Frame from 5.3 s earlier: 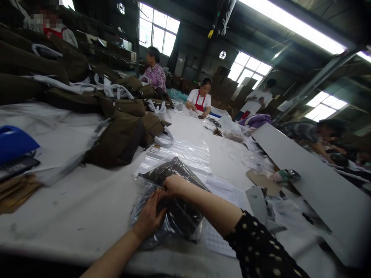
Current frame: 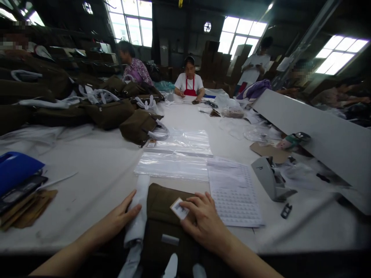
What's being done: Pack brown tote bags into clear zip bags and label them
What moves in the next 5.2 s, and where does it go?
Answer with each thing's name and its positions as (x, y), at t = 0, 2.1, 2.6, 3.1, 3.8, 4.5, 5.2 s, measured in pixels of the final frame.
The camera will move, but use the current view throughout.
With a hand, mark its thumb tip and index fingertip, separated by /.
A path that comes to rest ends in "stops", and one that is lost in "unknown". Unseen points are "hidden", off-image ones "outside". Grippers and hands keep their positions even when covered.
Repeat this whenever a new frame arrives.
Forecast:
brown tote bag: (168, 230) hidden hidden (165, 173) (173, 198) (172, 186) (172, 186)

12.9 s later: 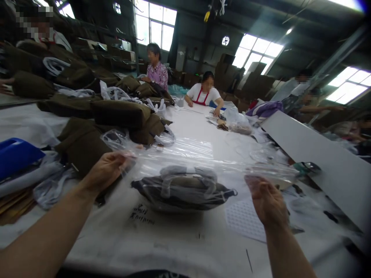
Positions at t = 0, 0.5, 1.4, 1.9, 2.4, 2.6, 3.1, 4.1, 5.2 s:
brown tote bag: (183, 193) (183, 154) (177, 184) (180, 180) (180, 180) (180, 180) (180, 180) (173, 193) (166, 192)
clear zip bag: (184, 185) (187, 156) (175, 203) (181, 187) (181, 187) (181, 187) (181, 187) (173, 205) (161, 205)
white label sheet: (245, 215) (245, 215) (245, 215) (246, 204) (249, 202) (248, 200) (247, 200) (236, 203) (236, 203)
left hand: (127, 155)/(132, 150) (138, 135)/(136, 143) (219, 197)/(213, 195) (235, 194)/(231, 195) (242, 189)/(235, 193) (244, 193)/(238, 195) (239, 193)/(236, 196) (164, 192)/(169, 183) (115, 217)/(114, 205)
right hand: (264, 180)/(260, 174) (254, 173)/(247, 178) (259, 233)/(255, 229) (245, 229)/(244, 220) (240, 199)/(239, 195) (240, 198)/(237, 197) (239, 200)/(239, 202) (166, 165)/(168, 168) (132, 192)/(133, 176)

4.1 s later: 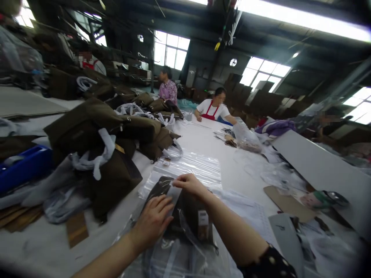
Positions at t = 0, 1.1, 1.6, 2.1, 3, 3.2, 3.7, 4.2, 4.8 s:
brown tote bag: (179, 216) (171, 214) (178, 202) (184, 191) (187, 208) (184, 206) (190, 182) (188, 203) (189, 207)
clear zip bag: (177, 230) (164, 229) (175, 205) (184, 184) (193, 193) (189, 193) (190, 190) (181, 228) (187, 227)
left hand: (170, 215)/(175, 205) (117, 237)/(117, 223) unknown
right hand: (174, 185)/(175, 187) (138, 212)/(140, 193) unknown

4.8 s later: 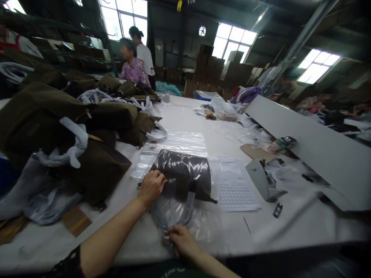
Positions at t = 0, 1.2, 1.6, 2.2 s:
clear zip bag: (183, 192) hidden hidden (181, 184)
right hand: (171, 239)/(164, 237) (287, 181)/(286, 180) (286, 200)/(295, 206) (170, 180)/(172, 178)

